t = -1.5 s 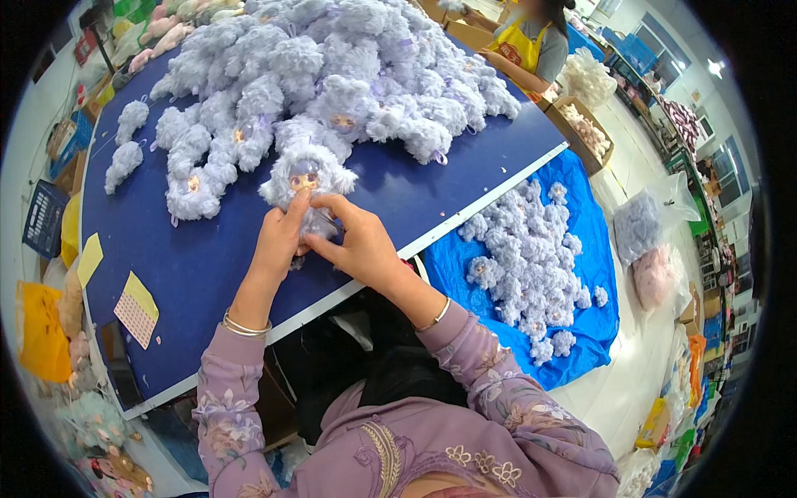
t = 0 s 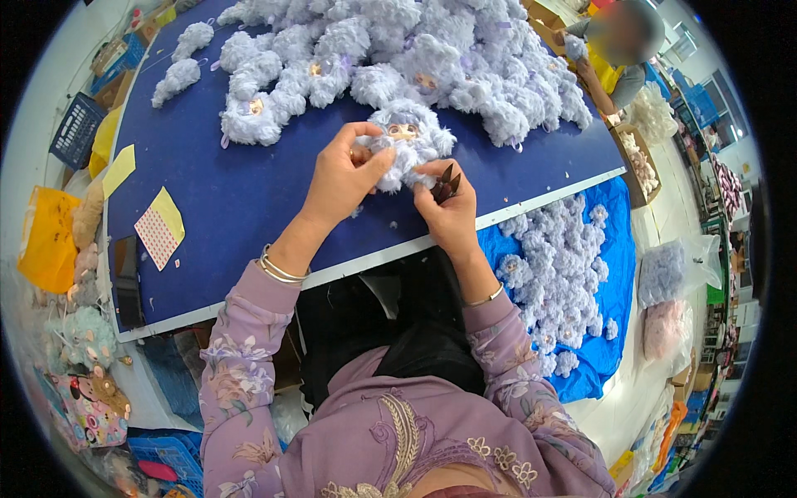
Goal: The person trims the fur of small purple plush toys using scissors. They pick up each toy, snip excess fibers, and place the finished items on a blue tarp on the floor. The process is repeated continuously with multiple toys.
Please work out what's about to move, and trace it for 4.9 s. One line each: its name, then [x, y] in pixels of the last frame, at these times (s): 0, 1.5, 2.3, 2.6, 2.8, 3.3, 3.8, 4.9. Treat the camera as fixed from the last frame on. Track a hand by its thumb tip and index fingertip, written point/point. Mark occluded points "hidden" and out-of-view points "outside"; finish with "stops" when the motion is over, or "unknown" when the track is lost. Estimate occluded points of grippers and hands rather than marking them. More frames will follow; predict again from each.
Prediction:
black thread snips with red cord: [445, 186] hidden [573, 190] [558, 214] [587, 212] [460, 166] [461, 167] [556, 192]
purple plush toy: [405, 144] [428, 170] [615, 163] [581, 168] hidden hidden hidden hidden
purple plush toy: [255, 115] [255, 115] [257, 115] [290, 125] [314, 128] [393, 159] [389, 163] [656, 177]
left hand: [389, 153]/[381, 141] [410, 197]/[407, 187] [259, 120]/[236, 96] [286, 139]/[264, 105] [306, 146]/[282, 95] [389, 161]/[374, 119] [374, 142]/[381, 126] [223, 67]/[226, 65]
right hand: [417, 186]/[419, 172] [423, 171]/[422, 156] [617, 172]/[610, 157] [588, 177]/[585, 166] [639, 195]/[610, 163] [423, 167]/[420, 164] [436, 158]/[418, 171] [569, 167]/[548, 153]

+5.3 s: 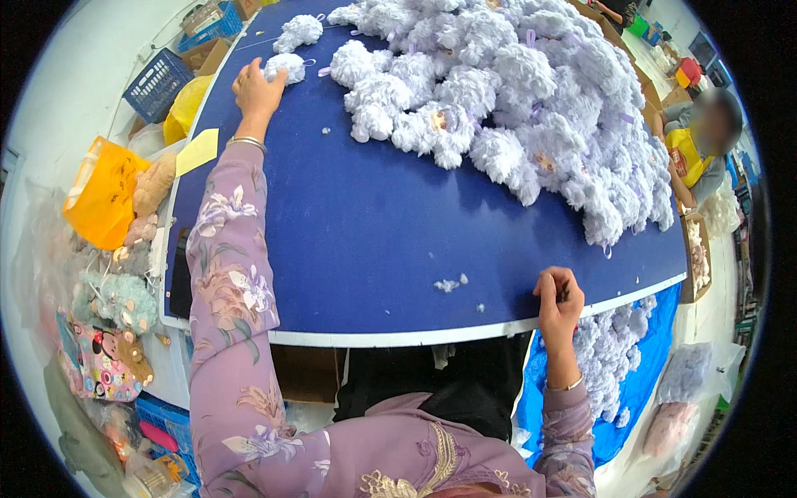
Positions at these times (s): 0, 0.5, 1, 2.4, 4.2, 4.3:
black thread snips with red cord: [562, 293] [553, 310] [558, 331] [533, 270] hidden hidden
purple plush toy: [281, 70] [260, 9] [251, 24] [358, 90] [471, 141] [471, 141]
purple plush toy: [504, 162] [504, 162] [504, 162] [504, 162] [527, 315] [528, 315]
left hand: [282, 73]/[259, 58] [273, 16]/[245, 12] [266, 25]/[242, 31] [374, 107]/[350, 92] [515, 338]/[522, 317] [514, 339]/[523, 317]
right hand: [546, 274]/[541, 278] [539, 297]/[541, 300] [544, 319]/[548, 322] [523, 265]/[527, 263] [537, 332]/[542, 305] [532, 336]/[541, 307]

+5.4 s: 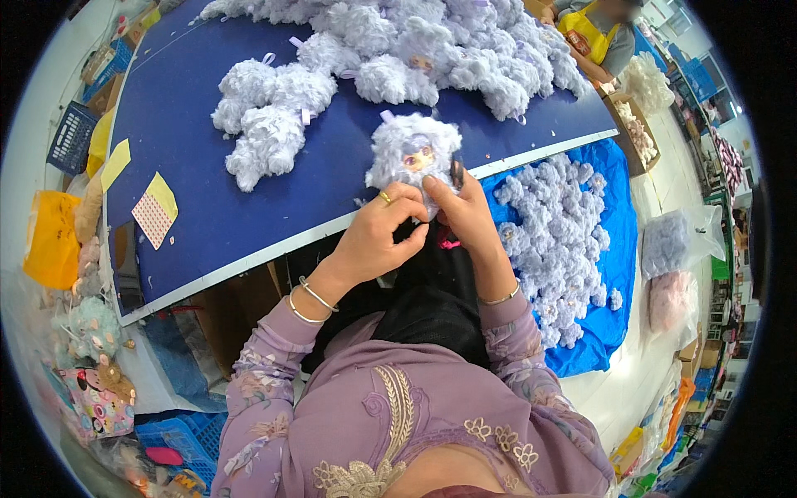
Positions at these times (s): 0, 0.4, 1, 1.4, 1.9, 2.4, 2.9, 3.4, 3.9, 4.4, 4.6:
black thread snips with red cord: [457, 173] [451, 192] [539, 202] [466, 190] [458, 174] [460, 168] [467, 146] [481, 163] [494, 179] [447, 161] [453, 160]
purple plush toy: [265, 144] [265, 144] [275, 132] [306, 153] [397, 177] [403, 181] [419, 174] [437, 179] [571, 223] hidden hidden
purple plush toy: [415, 158] [403, 179] [570, 136] hidden hidden hidden hidden hidden hidden hidden hidden
purple plush toy: [303, 90] [303, 90] [303, 90] [303, 90] [303, 90] [303, 90] [303, 90] [303, 90] [310, 95] [368, 161] [379, 164]
left hand: [417, 223]/[417, 216] [400, 165]/[386, 140] [295, 139]/[277, 106] [314, 164]/[308, 140] [403, 187]/[407, 171] [413, 205]/[414, 186] [431, 217]/[431, 190] [418, 217]/[418, 190] [313, 116]/[303, 78] [343, 140]/[361, 135] [347, 135]/[372, 131]
right hand: [427, 181]/[425, 169] [414, 211]/[412, 189] [544, 178]/[523, 154] [437, 193]/[428, 188] [422, 177]/[423, 166] [415, 174]/[429, 156] [424, 154]/[422, 153] [459, 164]/[450, 159] [477, 183]/[459, 175] [413, 161]/[409, 152] [424, 159]/[415, 162]

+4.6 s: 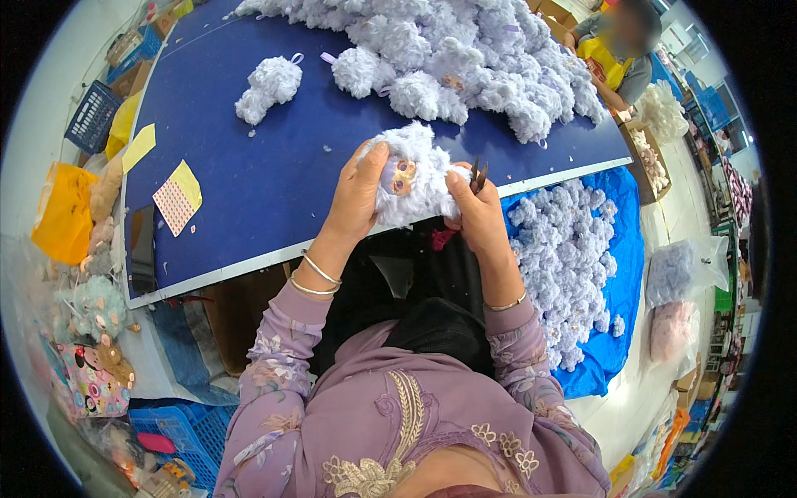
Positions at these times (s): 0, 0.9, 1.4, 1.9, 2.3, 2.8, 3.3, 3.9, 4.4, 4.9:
black thread snips with red cord: [477, 178] [483, 155] [372, 73] [400, 75] [392, 81] [440, 106] [436, 144] [408, 165] [515, 152] [467, 140]
purple plush toy: [269, 87] [320, 91] [329, 107] [330, 99] [328, 107] [323, 110] [352, 121] [362, 128] [542, 81] hidden
left hand: [380, 146]/[403, 143] [322, 90]/[327, 80] [356, 124]/[359, 112] [359, 132]/[359, 113] [351, 125]/[317, 75] [336, 123]/[302, 86] [361, 130]/[336, 94] [380, 136]/[371, 111] [346, 100]/[365, 105] [395, 159]/[403, 156]
right hand: [450, 175]/[440, 177] [457, 148]/[445, 152] [345, 90]/[347, 88] [365, 86]/[366, 82] [362, 86]/[363, 91] [403, 126]/[417, 133] [413, 149]/[418, 142] [372, 177]/[379, 168] [530, 136]/[504, 87] [431, 122]/[442, 94]

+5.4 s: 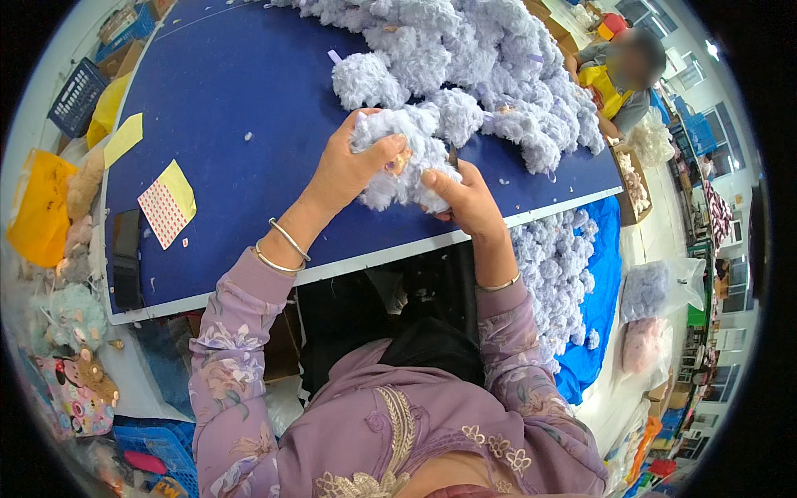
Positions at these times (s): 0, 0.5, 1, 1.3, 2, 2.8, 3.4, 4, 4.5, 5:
black thread snips with red cord: [453, 159] [476, 167] [462, 168] [472, 165] [478, 158] [475, 179] [472, 194] [467, 180] [470, 187] hidden
purple plush toy: [401, 156] [395, 157] [415, 132] [419, 140] [409, 160] [553, 159] [407, 157] [414, 191] [415, 192] [433, 183]
left hand: [397, 138]/[392, 118] [386, 124]/[389, 131] [405, 163]/[397, 146] [408, 165]/[403, 148] [396, 171]/[383, 171] [379, 139]/[382, 151] [403, 147]/[405, 134] [421, 168]/[417, 160] [426, 186]/[421, 171] [443, 204]/[442, 169]
right hand: [426, 171]/[419, 172] [435, 163]/[434, 154] [431, 158]/[431, 146] [439, 153]/[432, 154] [447, 148]/[440, 163] [524, 172]/[517, 162] [447, 190]/[454, 185] [430, 191]/[439, 167] [431, 203]/[441, 173] [447, 204]/[468, 167]

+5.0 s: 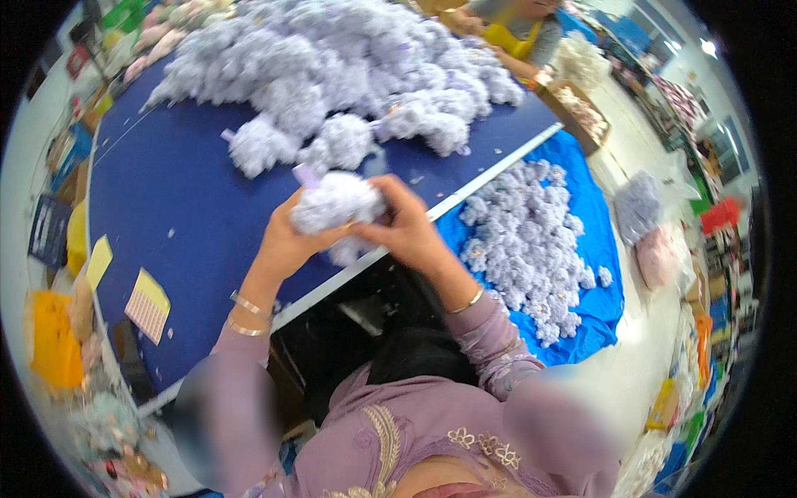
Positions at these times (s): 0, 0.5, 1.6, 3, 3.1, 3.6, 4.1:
purple plush toy: [339, 212] [389, 194] [399, 230] [382, 213] [381, 215] [386, 209] [388, 209]
left hand: [348, 229]/[338, 198] [371, 205]/[383, 181] [396, 248]/[388, 207] [378, 233]/[378, 208] [379, 230]/[379, 209] [375, 212]/[378, 208] [371, 201]/[376, 199]
right hand: [356, 226]/[366, 184] [415, 219]/[414, 159] [403, 265]/[403, 214] [388, 241]/[400, 199] [388, 242]/[398, 200] [383, 239]/[402, 197] [381, 243]/[402, 198]

